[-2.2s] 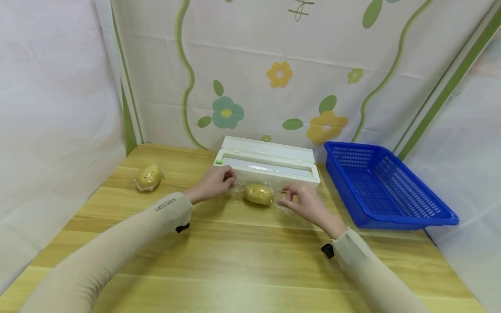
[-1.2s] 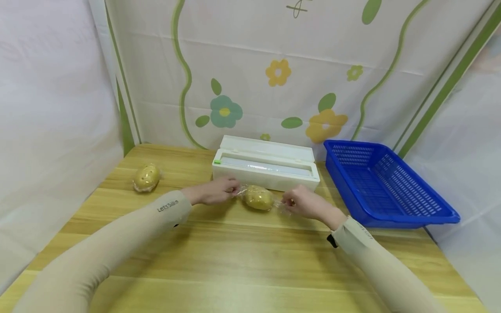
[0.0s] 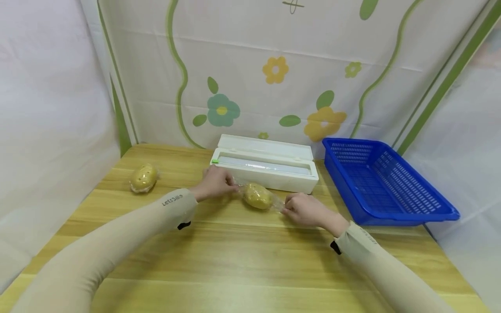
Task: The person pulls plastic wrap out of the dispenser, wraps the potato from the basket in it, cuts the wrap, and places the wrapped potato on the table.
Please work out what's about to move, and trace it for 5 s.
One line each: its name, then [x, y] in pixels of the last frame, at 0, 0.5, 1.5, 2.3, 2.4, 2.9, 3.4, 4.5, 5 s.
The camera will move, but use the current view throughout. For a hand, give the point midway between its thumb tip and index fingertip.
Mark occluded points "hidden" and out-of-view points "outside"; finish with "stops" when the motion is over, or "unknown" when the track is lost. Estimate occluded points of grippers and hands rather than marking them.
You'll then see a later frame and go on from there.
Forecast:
plastic-wrapped potato: [257, 196] [257, 199] [260, 204] [261, 204] [261, 205] [260, 205] [259, 203] [265, 208] [266, 209]
left hand: [237, 191] [248, 186] [256, 203] [258, 207] [258, 206] [253, 208] [249, 225] [261, 204] [263, 197]
right hand: [286, 216] [284, 197] [264, 205] [266, 211] [268, 212] [265, 225] [260, 229] [267, 209] [274, 203]

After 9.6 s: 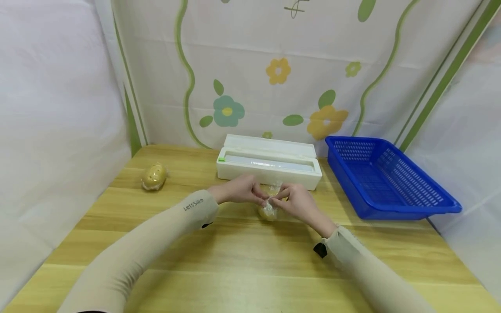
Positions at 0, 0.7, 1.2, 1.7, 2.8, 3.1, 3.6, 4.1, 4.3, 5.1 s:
plastic-wrapped potato: [268, 207] [268, 208] [273, 200] [276, 198] [275, 196] [275, 195] [273, 197] stops
left hand: [267, 206] [262, 199] [265, 204] [265, 211] [270, 220] [271, 210] [269, 202] [271, 199] [272, 197] [271, 201]
right hand: [271, 203] [273, 198] [280, 203] [283, 205] [282, 202] [282, 201] [279, 214] [276, 208] [278, 204] [275, 202]

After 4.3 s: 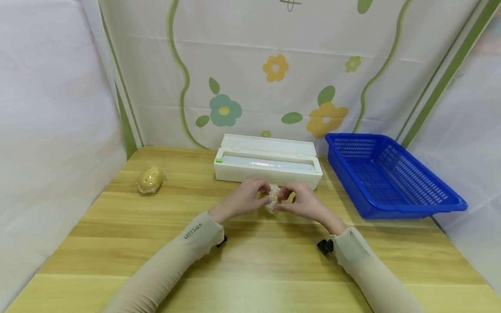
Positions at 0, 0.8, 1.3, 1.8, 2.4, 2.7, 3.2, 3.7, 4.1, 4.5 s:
right hand: [277, 206] [274, 203] [269, 206] [267, 201] [269, 206] [268, 203] [270, 200] stops

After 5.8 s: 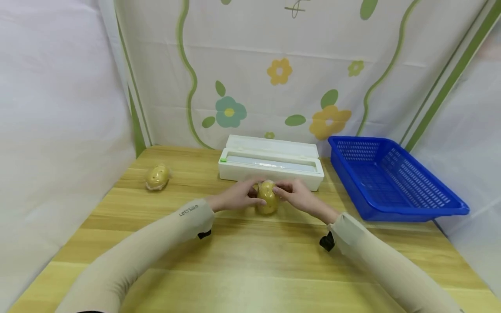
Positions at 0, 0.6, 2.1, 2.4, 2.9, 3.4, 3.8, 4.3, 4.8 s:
left hand: [268, 193] [264, 195] [263, 210] [264, 208] [263, 208] [264, 205] stops
right hand: [272, 189] [269, 200] [269, 204] [269, 204] [269, 204] [268, 204] [269, 203] [279, 200] [284, 202]

